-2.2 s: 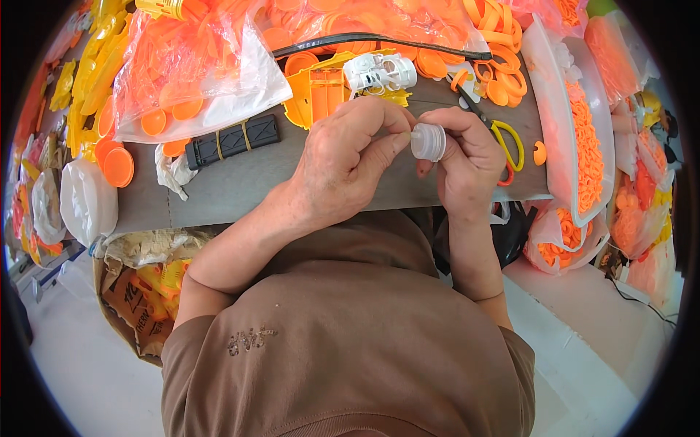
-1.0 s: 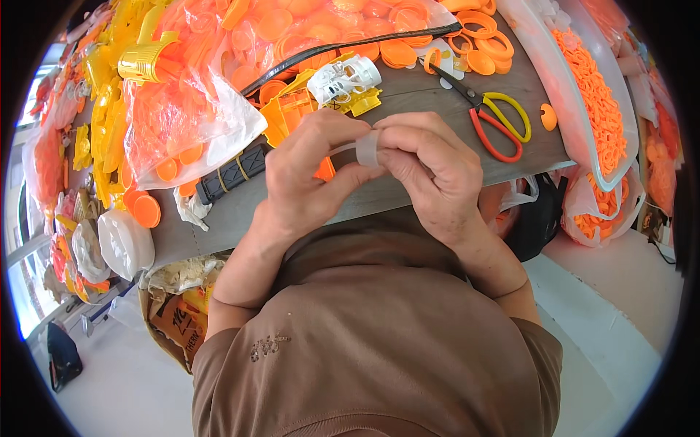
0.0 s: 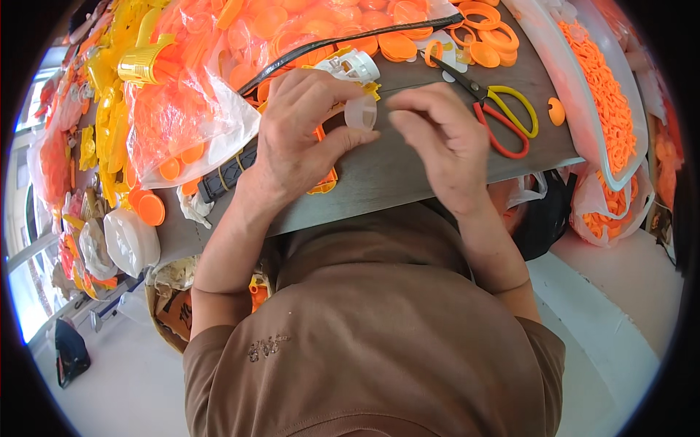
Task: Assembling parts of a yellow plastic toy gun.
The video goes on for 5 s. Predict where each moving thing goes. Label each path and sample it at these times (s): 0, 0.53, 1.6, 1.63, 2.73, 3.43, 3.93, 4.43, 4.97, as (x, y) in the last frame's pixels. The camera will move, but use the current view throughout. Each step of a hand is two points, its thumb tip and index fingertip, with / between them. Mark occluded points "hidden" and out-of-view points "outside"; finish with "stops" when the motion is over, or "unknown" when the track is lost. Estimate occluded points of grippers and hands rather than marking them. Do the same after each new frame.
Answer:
clear plastic cap with tube: (361, 113) (357, 102) (354, 100) (354, 100) (345, 81) (343, 79) (346, 79) (347, 79) (381, 106)
yellow toy gun body with orange grip and white motor: (324, 126) (324, 126) (324, 126) (324, 126) (299, 130) (305, 129) (308, 129) (309, 129) (336, 114)
left hand: (366, 130)/(355, 97) (358, 119)/(350, 87) (353, 118)/(356, 89) (352, 116)/(355, 88) (327, 85)/(333, 66) (330, 90)/(336, 61) (330, 93)/(334, 64) (331, 88)/(337, 64) (349, 138)/(374, 110)
right hand: (405, 116)/(399, 109) (422, 134)/(420, 139) (391, 98)/(382, 86) (395, 94)/(385, 79) (385, 110)/(365, 84) (382, 110)/(364, 81) (384, 114)/(365, 81) (382, 114)/(363, 81) (442, 130)/(450, 104)

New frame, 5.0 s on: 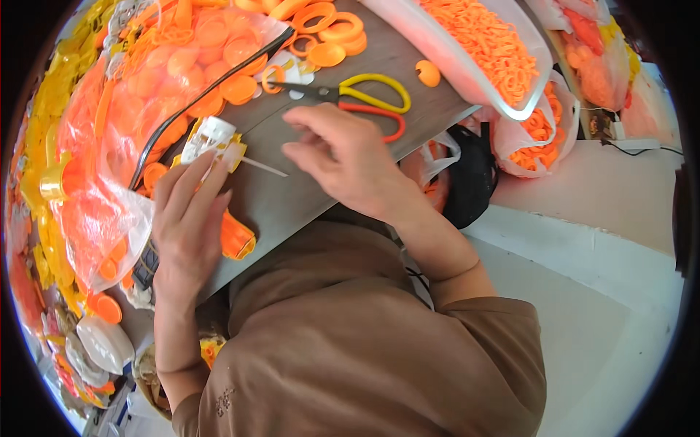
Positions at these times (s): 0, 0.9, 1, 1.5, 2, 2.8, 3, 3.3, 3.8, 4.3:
clear plastic cap with tube: (231, 156) (248, 152) stops
orange ring trigger: hidden hidden hidden (286, 157) (224, 233) (234, 184) (231, 196) (239, 194) (238, 187) (245, 182)
black battery pack with rubber bands: (147, 265) (147, 265) (147, 265) (147, 265) (147, 265) (147, 265) (147, 265) (147, 265) (147, 265) (121, 260)
left hand: (218, 196)/(222, 164) (222, 235)/(195, 200) (224, 233)/(197, 197) (234, 232)/(203, 199) (226, 240)/(221, 228) (239, 231)/(209, 181) (236, 223)/(220, 182) (239, 213)/(229, 182) (171, 263)/(141, 246) (135, 281)/(113, 266)
right hand: (294, 150)/(294, 122) (477, 62)/(467, 56) (479, 60)/(468, 54) (305, 127)/(291, 109) (252, 222)/(241, 215) (260, 193)/(250, 185) (251, 195)/(244, 188) (259, 190)/(254, 185) (263, 211)/(242, 193) (268, 254)/(230, 225)

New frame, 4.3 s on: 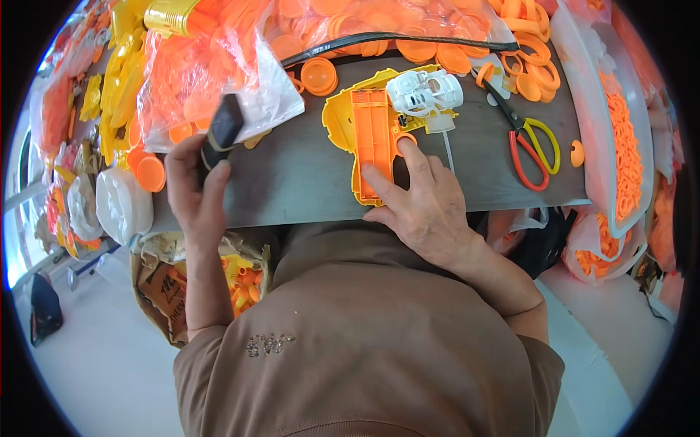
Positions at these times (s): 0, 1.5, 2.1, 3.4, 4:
yellow toy gun body with orange grip and white motor: (375, 118) (367, 132) (369, 121) (389, 101) (389, 101)
orange ring trigger: (405, 141) (388, 160) (392, 150) (413, 132) (413, 132)
black battery pack with rubber bands: (221, 133) (318, 71) (316, 65) (272, 146) (272, 146)
left hand: (220, 164)/(201, 133) (345, 101)/(307, 69) (329, 100)/(296, 60) outside unknown
right hand: (378, 217)/(370, 170) (369, 207)/(367, 178) (369, 212)/(365, 176) (421, 185)/(429, 166) (435, 181)/(436, 149)

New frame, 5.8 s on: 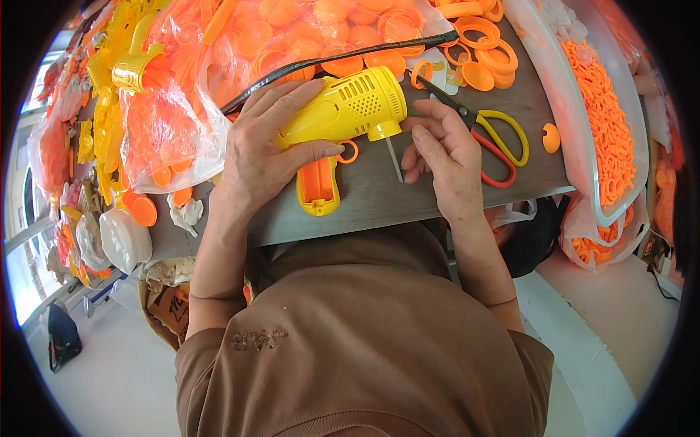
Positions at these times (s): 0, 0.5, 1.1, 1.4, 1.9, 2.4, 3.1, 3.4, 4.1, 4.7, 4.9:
yellow toy gun body with orange grip and white motor: (317, 164) (317, 166) (320, 169) (322, 191) (339, 181) (404, 177) (361, 114) (274, 178) (272, 193) (277, 156) (274, 144)
orange ring trigger: (347, 151) (347, 153) (349, 156) (349, 179) hidden hidden hidden (299, 156) (298, 166) (292, 122) (289, 108)
yellow vented gun shell cover: (345, 107) (346, 111) (347, 112) (333, 128) (339, 179) (414, 170) (369, 111) (249, 144) (236, 166) (239, 139) (239, 128)
orange domed end cap: hidden hidden hidden hidden hidden hidden hidden hidden hidden (495, 66) (413, 138)
left hand: (333, 150)/(319, 84) (333, 151)/(323, 85) (338, 158)/(322, 91) (324, 184)/(304, 75) (330, 231)/(320, 154) (380, 201)/(364, 142) (377, 194)/(344, 64) (251, 147)/(273, 74) (220, 184)/(245, 106) (217, 134)/(235, 85) (215, 122)/(229, 78)
right hand: (416, 129)/(411, 106) (409, 129)/(403, 105) (375, 130)/(394, 88) (375, 163)/(408, 77) (369, 250)/(400, 70) (412, 208)/(451, 87) (350, 132)/(363, 33) (373, 158)/(393, 45) (366, 208)/(355, 163) (487, 93)/(493, 81) (438, 152)/(432, 135)

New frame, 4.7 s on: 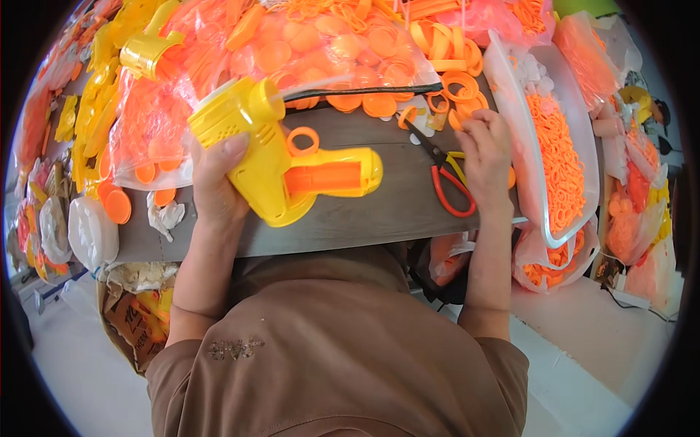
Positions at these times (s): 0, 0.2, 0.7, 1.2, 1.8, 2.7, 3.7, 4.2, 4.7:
yellow toy gun body with orange grip and white motor: (282, 169) (280, 158) (281, 177) (287, 190) (276, 196) (314, 206) (348, 227) (340, 236) (335, 251)
orange ring trigger: (303, 141) (303, 128) (307, 148) (314, 166) (302, 178) (342, 194) (375, 233) (369, 246) (360, 266)
yellow vented gun shell cover: (249, 147) (251, 137) (255, 151) (264, 162) (255, 177) (296, 188) (342, 215) (336, 221) (331, 242)
orange domed end cap: (468, 116) (397, 170) (375, 182) (376, 211) (361, 207) (389, 224) hidden hidden hidden
large orange nozzle ring: hidden hidden hidden hidden (457, 86) (460, 86) (361, 150) (349, 182) (339, 210)
left hand: (236, 137)/(251, 96) (236, 126)/(248, 88) (244, 138)/(264, 101) (254, 141)/(281, 109) (248, 180)/(259, 122) (300, 190)/(311, 141) (362, 236)/(372, 168) (361, 248)/(374, 195) (352, 264)/(366, 200)
right hand: (458, 137)/(464, 128) (416, 184)/(413, 169) (373, 197)/(365, 158) (376, 221)/(361, 177) (449, 177)/(458, 162) (476, 106)/(480, 92) (396, 165)/(347, 123) (375, 207)/(339, 155) (367, 230)/(329, 195)

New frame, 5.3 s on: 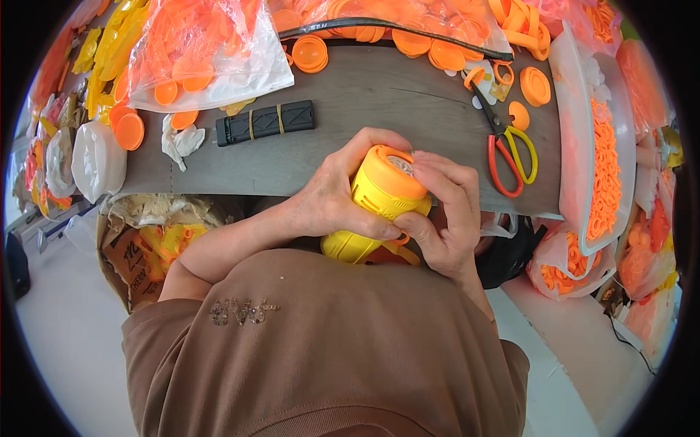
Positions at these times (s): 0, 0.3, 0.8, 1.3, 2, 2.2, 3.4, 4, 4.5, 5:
yellow toy gun body with orange grip and white motor: (374, 219) (375, 220) (389, 222) (368, 182) (358, 161) (352, 155) (372, 159) (369, 176) (373, 198) (364, 150)
orange ring trigger: (400, 237) (402, 237) (401, 210) (399, 182) (393, 152) (387, 148) (405, 154) hidden hidden (397, 161)
yellow vented gun shell cover: (370, 210) (370, 210) (382, 215) (354, 162) (340, 139) (333, 133) (355, 141) (360, 190) (354, 234) (354, 127)
orange domed end cap: hidden hidden hidden (436, 227) (441, 211) (440, 209) (447, 208) hidden hidden hidden
large orange nozzle ring: (396, 170) (397, 176) (412, 189) (366, 97) (344, 63) (333, 57) (356, 73) (365, 131) (374, 174) (401, 60)
small orange collar ring: (474, 79) (474, 79) (474, 79) (476, 77) (499, 66) (491, 106) (413, 108) (425, 159) (437, 205) (435, 122)
left hand: (393, 232)/(403, 149) (394, 234)/(403, 150) (406, 251)/(417, 200) (372, 166)/(383, 100) (348, 115)/(370, 79) (339, 111)/(364, 78) (371, 129)/(375, 81) (382, 212)/(369, 115) (375, 247)/(391, 154) (413, 134)/(425, 86)
right hand: (392, 215)/(414, 170) (393, 221)/(415, 179) (391, 211)/(395, 166) (472, 86)/(489, 57) (490, 84)/(498, 87) (503, 122)/(502, 119) (404, 135)/(416, 84) (403, 177)/(432, 145) (395, 227)/(437, 210) (452, 115)/(479, 42)

